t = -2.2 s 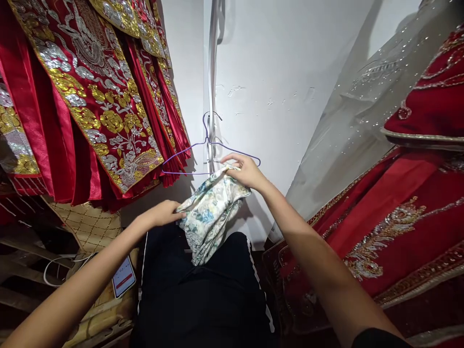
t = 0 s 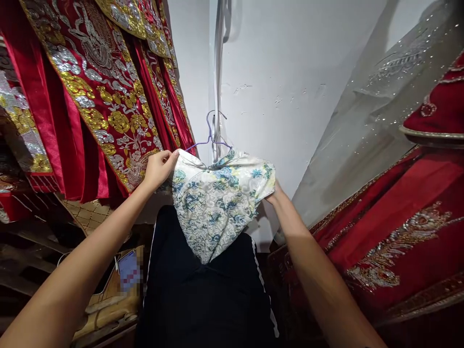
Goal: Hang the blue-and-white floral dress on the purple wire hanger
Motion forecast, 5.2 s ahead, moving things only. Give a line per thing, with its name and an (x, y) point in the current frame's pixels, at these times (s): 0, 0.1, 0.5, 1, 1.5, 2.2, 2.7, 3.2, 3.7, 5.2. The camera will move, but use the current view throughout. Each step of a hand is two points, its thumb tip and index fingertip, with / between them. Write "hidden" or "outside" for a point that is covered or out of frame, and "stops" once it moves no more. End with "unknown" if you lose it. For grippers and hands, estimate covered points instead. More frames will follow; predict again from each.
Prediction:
blue-and-white floral dress: (216, 201) (216, 201) (211, 194) (162, 225) (199, 213) (215, 196) (217, 200) (216, 197) stops
purple wire hanger: (212, 149) (212, 149) (185, 130) (168, 179) (203, 157) (216, 140) (220, 156) stops
left hand: (178, 153)/(174, 164) (179, 154)/(176, 163) (186, 135)/(189, 143) (167, 181)/(156, 185) (198, 151)/(200, 151) (202, 191)/(193, 188) (209, 230)/(208, 238) (213, 237)/(213, 242) (214, 236)/(213, 243) (216, 243)/(216, 234)
right hand: (262, 163)/(249, 169) (266, 162)/(251, 169) (242, 144)/(223, 152) (214, 202)/(217, 162) (243, 167)/(238, 162) (263, 151)/(256, 157) (236, 223)/(238, 221) (217, 241)/(216, 246) (215, 243)/(218, 252) (220, 241)/(217, 251)

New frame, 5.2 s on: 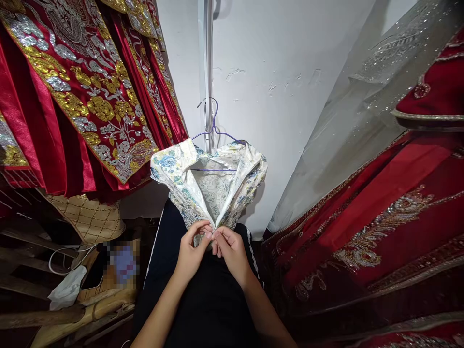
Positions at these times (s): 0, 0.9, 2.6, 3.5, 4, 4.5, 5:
blue-and-white floral dress: (210, 187) (209, 189) (220, 185) (203, 227) (205, 215) (196, 200) (201, 203)
left hand: (210, 234)/(210, 225) (210, 232)/(211, 241) (185, 195)/(181, 196) (208, 185)/(212, 187) (174, 217)/(168, 217) (165, 185)/(155, 187) (183, 150)/(189, 143)
right hand: (214, 232)/(212, 241) (223, 174)/(221, 179) (221, 204)/(220, 210) (197, 200)/(195, 193) (227, 191)/(217, 182) (226, 171)/(217, 162) (236, 181)/(227, 165)

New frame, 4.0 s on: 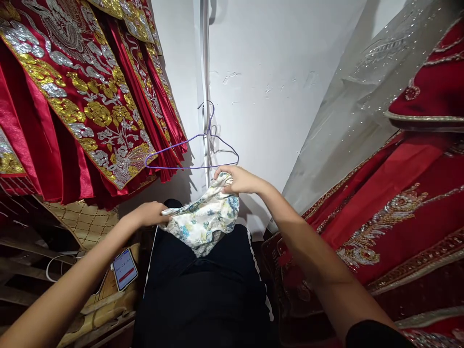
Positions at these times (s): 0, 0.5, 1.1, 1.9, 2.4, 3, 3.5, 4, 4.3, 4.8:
blue-and-white floral dress: (205, 217) (195, 203) (200, 206) (213, 195) (216, 185) (156, 228) (198, 190) (207, 194) (210, 189) (210, 186)
purple wire hanger: (201, 149) (201, 149) (218, 149) (205, 139) (218, 127) (154, 177) (186, 127) (201, 147) (211, 149) (211, 149)
left hand: (173, 220)/(167, 221) (164, 189)/(154, 191) (182, 153)/(188, 146) (182, 144)/(185, 137) (181, 133)/(183, 132) (159, 177)/(153, 185) (175, 152)/(173, 141) (207, 212)/(201, 218) (204, 220)/(206, 219) (213, 222)/(212, 206)
right hand: (226, 193)/(216, 184) (224, 173)/(215, 164) (235, 182)/(225, 167) unknown

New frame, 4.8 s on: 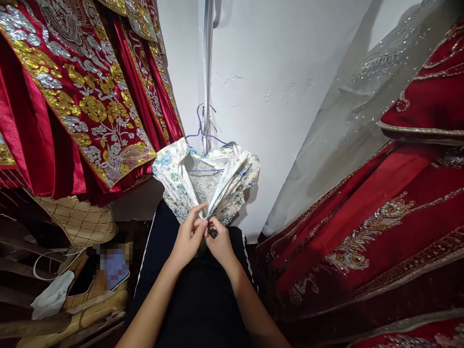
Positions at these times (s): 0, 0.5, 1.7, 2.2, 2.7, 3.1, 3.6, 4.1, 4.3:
blue-and-white floral dress: (206, 187) (211, 189) (204, 195) (214, 192) (207, 199) (193, 208) (197, 228) (199, 226) (196, 222)
left hand: (207, 223)/(207, 207) (206, 188)/(194, 183) (200, 156)/(188, 153) (198, 195)/(188, 189) (171, 152)/(174, 152) (165, 181)/(165, 190) (185, 198)/(190, 200) (184, 189)/(192, 190) (177, 186)/(184, 186)
right hand: (205, 229)/(207, 233) (206, 226)/(208, 231) (202, 149)/(200, 152) (272, 142)/(272, 145) (271, 196)/(277, 204) (230, 193)/(230, 193) (205, 198)/(197, 200) unknown

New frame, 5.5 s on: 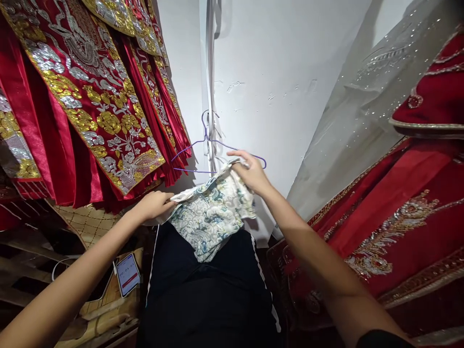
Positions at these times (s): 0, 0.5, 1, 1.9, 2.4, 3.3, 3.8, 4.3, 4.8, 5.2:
blue-and-white floral dress: (212, 213) (217, 217) (204, 209) (219, 192) (211, 193) (184, 246) (185, 212) (205, 195) stops
purple wire hanger: (213, 155) (213, 155) (213, 156) (212, 143) (206, 143) (177, 182) (204, 159) (212, 149) (212, 154) (212, 154)
left hand: (177, 205)/(175, 207) (185, 232)/(179, 237) (163, 178)/(165, 180) (174, 152)/(171, 153) (167, 156)/(161, 162) (201, 160)/(206, 161) unknown
right hand: (234, 166)/(228, 156) (238, 170)/(236, 174) (235, 171)/(234, 174) (262, 147)/(259, 151) (266, 153)/(251, 158) (197, 200)/(196, 175) (237, 173)/(238, 158) (242, 171)/(248, 147) (206, 220)/(209, 232) (208, 222)/(210, 234)

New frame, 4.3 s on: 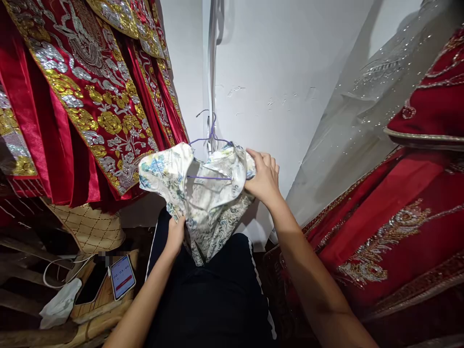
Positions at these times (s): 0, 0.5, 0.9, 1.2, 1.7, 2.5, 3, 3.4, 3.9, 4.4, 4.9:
blue-and-white floral dress: (203, 198) (200, 203) (201, 201) (200, 200) (204, 197) (211, 206) (204, 195) (215, 221) (208, 238) (199, 218) (212, 213)
purple wire hanger: (211, 153) (211, 157) (211, 157) (211, 157) (211, 157) (211, 157) (211, 157) (211, 157) (211, 157) (211, 157) (225, 158)
left hand: (187, 215)/(186, 209) (182, 229)/(181, 223) (186, 231)/(186, 224) (194, 237)/(176, 222) (208, 242)/(208, 244) (214, 161)/(216, 158) unknown
right hand: (240, 175)/(247, 152) (203, 223)/(207, 236) (205, 225)/(207, 237) (205, 231)/(207, 241) (215, 206)/(215, 212) (220, 156)/(217, 165) (207, 205)/(206, 212) (212, 211)/(212, 223) (208, 221)/(203, 207) (222, 180)/(219, 171) (248, 178)/(253, 184)

